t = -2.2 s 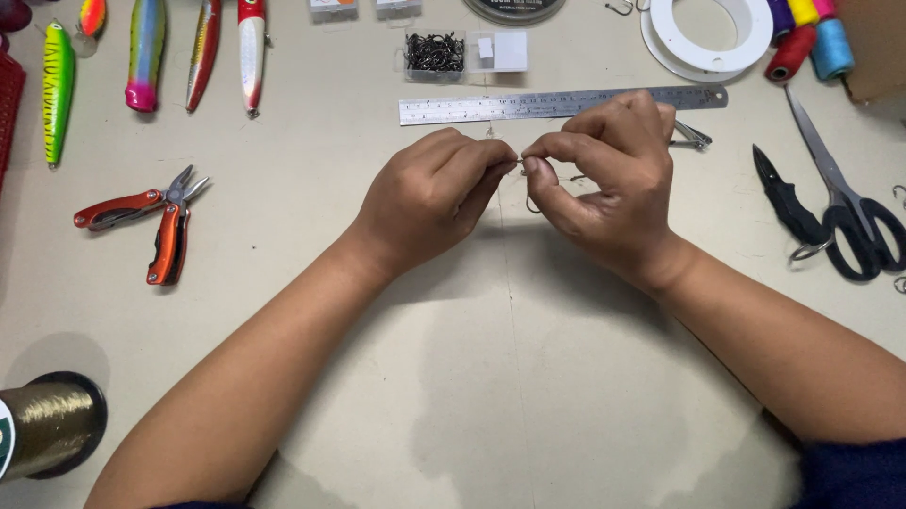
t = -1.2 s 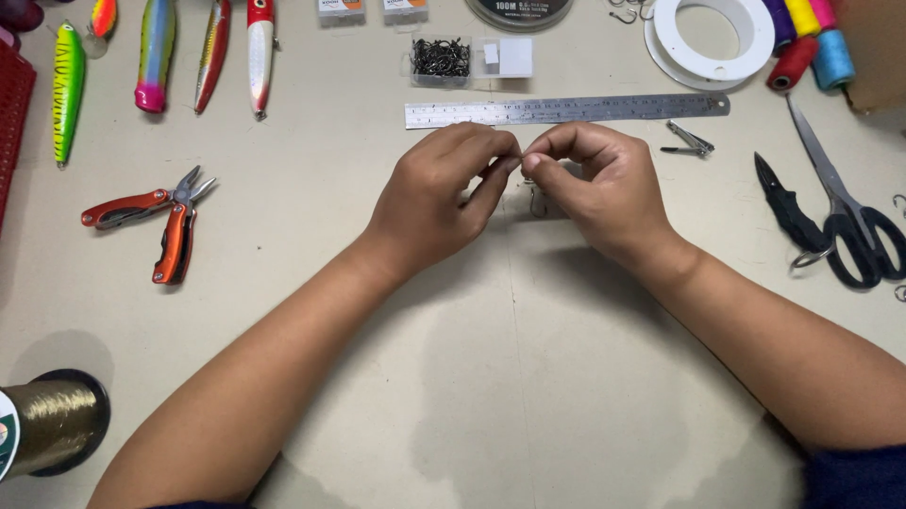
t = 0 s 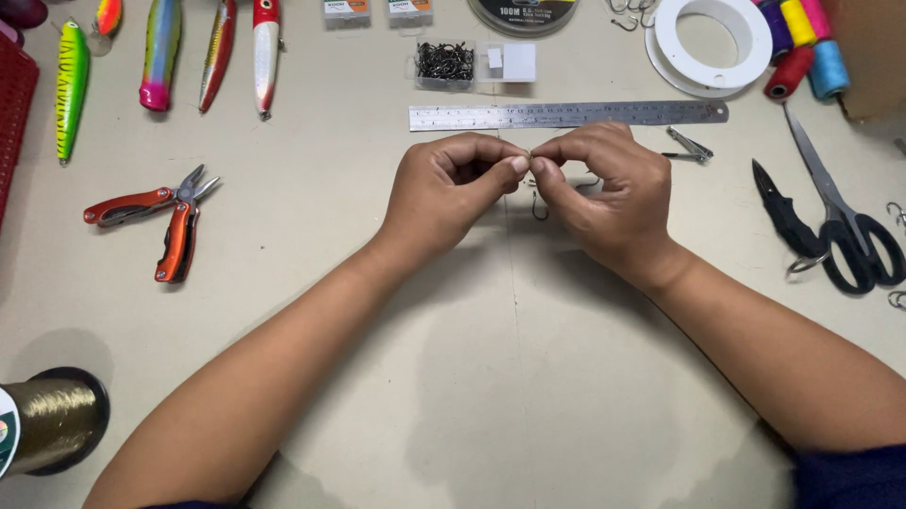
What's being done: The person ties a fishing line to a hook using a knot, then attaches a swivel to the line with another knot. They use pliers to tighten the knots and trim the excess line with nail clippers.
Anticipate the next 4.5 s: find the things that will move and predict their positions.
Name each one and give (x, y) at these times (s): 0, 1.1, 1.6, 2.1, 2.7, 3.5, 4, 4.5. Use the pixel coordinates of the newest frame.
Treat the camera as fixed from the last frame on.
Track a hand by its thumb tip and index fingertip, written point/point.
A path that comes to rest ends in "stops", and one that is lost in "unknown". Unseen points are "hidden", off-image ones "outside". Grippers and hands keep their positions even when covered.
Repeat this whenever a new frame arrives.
dark fishing hook: (529, 158) (512, 175) (517, 170) (516, 172) (516, 175) (517, 173) stops
thin clear fishing line: (527, 173) (505, 198) (505, 195) (513, 207) (511, 191) hidden hidden hidden
left hand: (515, 165)/(523, 155) (501, 175)/(521, 149) (506, 184)/(527, 156) (514, 189)/(538, 165) (508, 184)/(524, 165) (509, 188)/(527, 159) stops
right hand: (532, 155)/(532, 156) (528, 175)/(529, 178) (532, 169)/(532, 175) (527, 173)/(526, 175) (529, 172)/(532, 181) (530, 173)/(530, 171) stops

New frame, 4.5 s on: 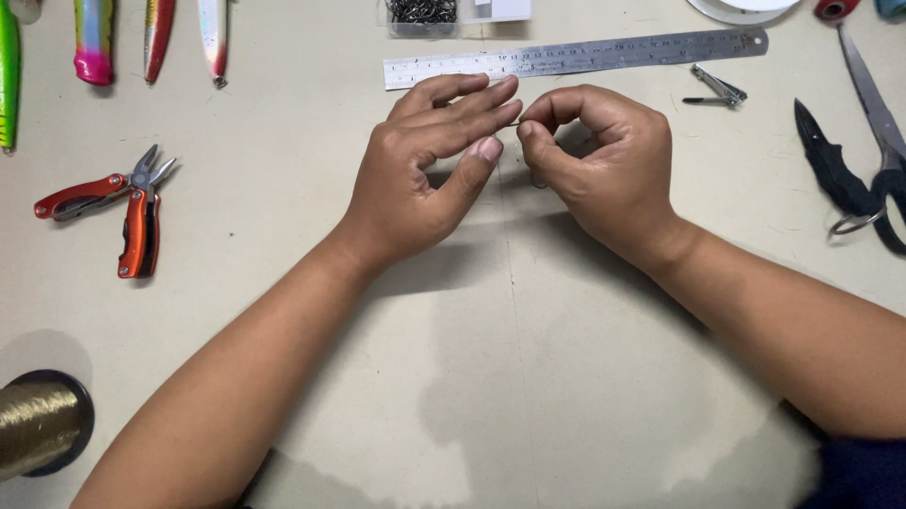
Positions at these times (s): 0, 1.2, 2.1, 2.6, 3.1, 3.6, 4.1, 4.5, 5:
dark fishing hook: (511, 124) (517, 122) (521, 99) (508, 83) (515, 86) (520, 80) (531, 74) (506, 100) (505, 110)
thin clear fishing line: hidden hidden (500, 145) (528, 122) (529, 126) (532, 123) (538, 113) (511, 143) (506, 148)
left hand: (497, 143)/(518, 106) (498, 147)/(513, 118) (483, 118)/(482, 105) (520, 115)/(543, 79) (522, 116)/(526, 130) (526, 122)/(531, 129) (534, 128)/(535, 128) (516, 114)/(509, 78) (494, 100)/(492, 107)
right hand: (527, 123)/(530, 126) (530, 121)/(529, 125) (543, 97)/(540, 107) (536, 94)/(525, 83) (542, 98)/(532, 97) (541, 86)/(532, 82) (556, 80)/(549, 81) (537, 106)/(533, 99) (528, 113)/(520, 108)

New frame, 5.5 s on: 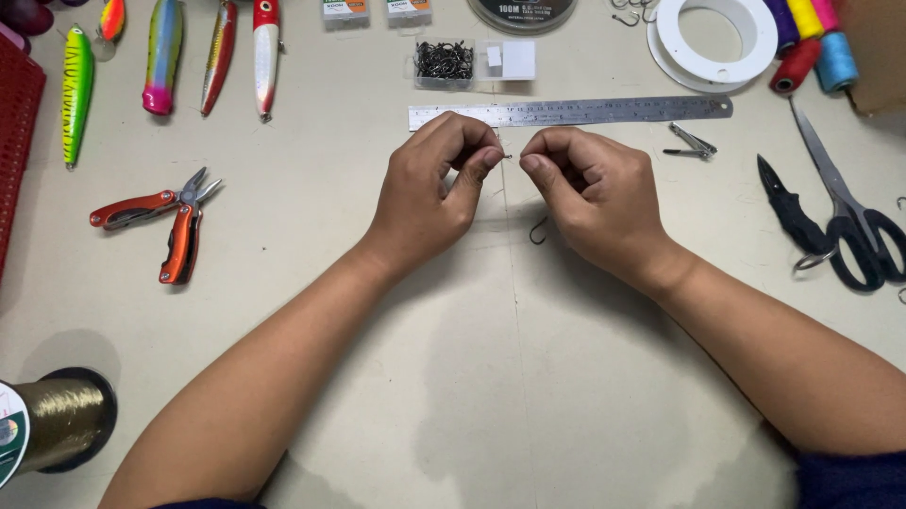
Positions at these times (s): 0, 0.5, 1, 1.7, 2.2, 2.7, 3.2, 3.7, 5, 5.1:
orange multitool pliers: (173, 213) (173, 213) (173, 213) (211, 200) (456, 194) (458, 181) (461, 183) (464, 176) (421, 167) (353, 149)
thin clear fishing line: (511, 170) (509, 188) (513, 208) (512, 210) (509, 193) stops
left hand: (496, 145)/(494, 152) (504, 162)/(511, 162) (446, 155)/(448, 105) (222, 214)/(198, 188) (463, 196)/(459, 157) (469, 189)/(465, 157) (470, 191)/(465, 162) (474, 185)/(457, 168) (429, 179)/(411, 154) (361, 157)/(341, 150)
right hand: (536, 151)/(525, 153) (530, 173)/(520, 169) (527, 171)/(528, 186) (531, 179)/(525, 174) (538, 170)/(530, 168) (526, 172)/(520, 168) (518, 173)/(515, 169) (523, 164)/(516, 164) (515, 167)/(508, 167) (517, 174)/(513, 172)

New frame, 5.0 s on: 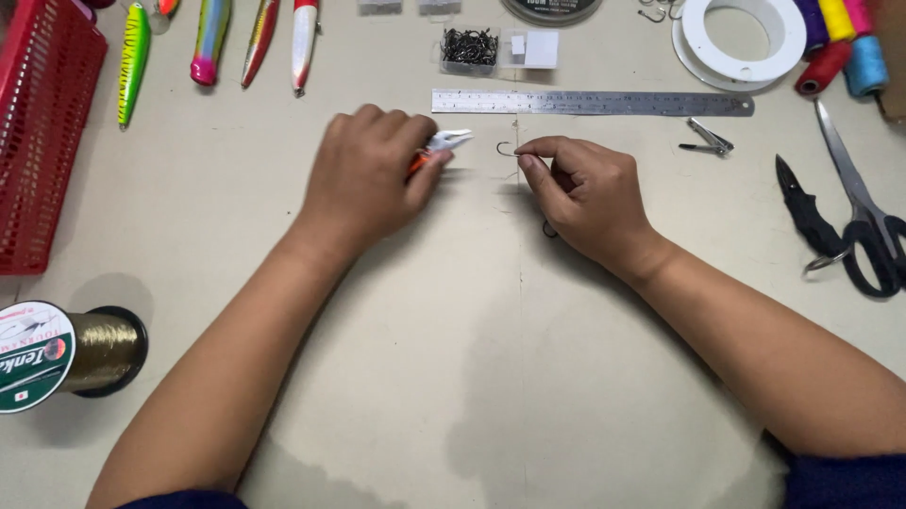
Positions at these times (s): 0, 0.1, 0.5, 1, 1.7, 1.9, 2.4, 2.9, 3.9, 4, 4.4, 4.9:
orange multitool pliers: (436, 147) (373, 125) (200, 160) (184, 176) stops
metal nail clippers: (708, 139) (708, 139) (708, 139) (708, 139) (708, 139) (705, 137) (698, 134) (593, 121) (571, 145) (568, 147) (563, 153) (560, 163)
dark fishing hook: (505, 150) (509, 150) (515, 147) (527, 139) (527, 137) (526, 136) (530, 141) (525, 147) (527, 160) stops
left hand: (444, 160)/(428, 136) (380, 135)/(362, 127) (206, 169)/(180, 153) (445, 171)/(451, 132) (510, 129)/(518, 123) (508, 131)/(517, 122) (513, 130)/(527, 126) (510, 133)/(525, 127) (514, 144)/(529, 142) stops
right hand: (528, 153)/(521, 153) (529, 160)/(526, 158) (534, 160)/(528, 157) (558, 150)/(540, 149) (544, 143)/(532, 138) (603, 105)/(598, 92) (716, 145)/(695, 120) (593, 137)/(593, 72) (566, 170)/(591, 113) (564, 174)/(589, 117) (559, 176)/(582, 125) (552, 186)/(570, 141)

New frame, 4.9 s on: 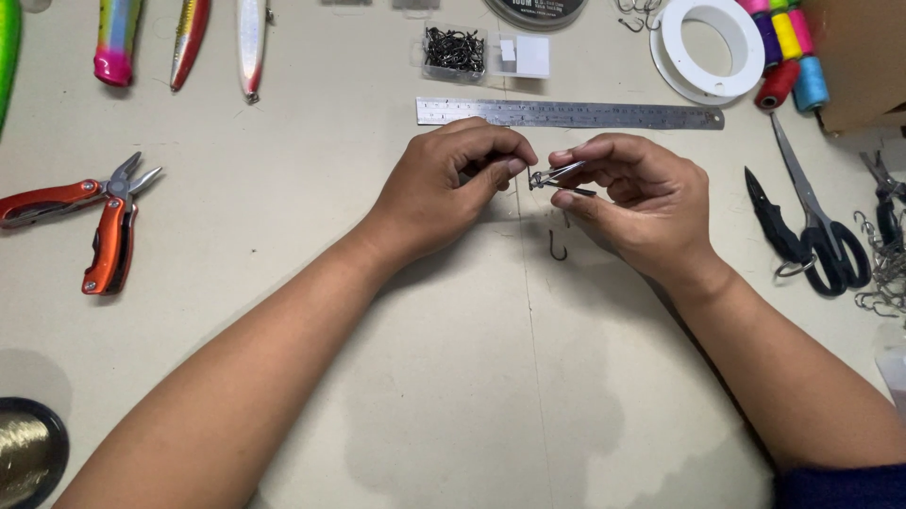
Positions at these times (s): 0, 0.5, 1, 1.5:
metal nail clippers: (558, 177) (558, 181) (556, 184) (726, 85)
dark fishing hook: (529, 178) (530, 180) (529, 181) (528, 156)
right hand: (556, 204)/(576, 157) (560, 198)/(574, 165) (555, 193)/(567, 173) (695, 94)/(730, 34)

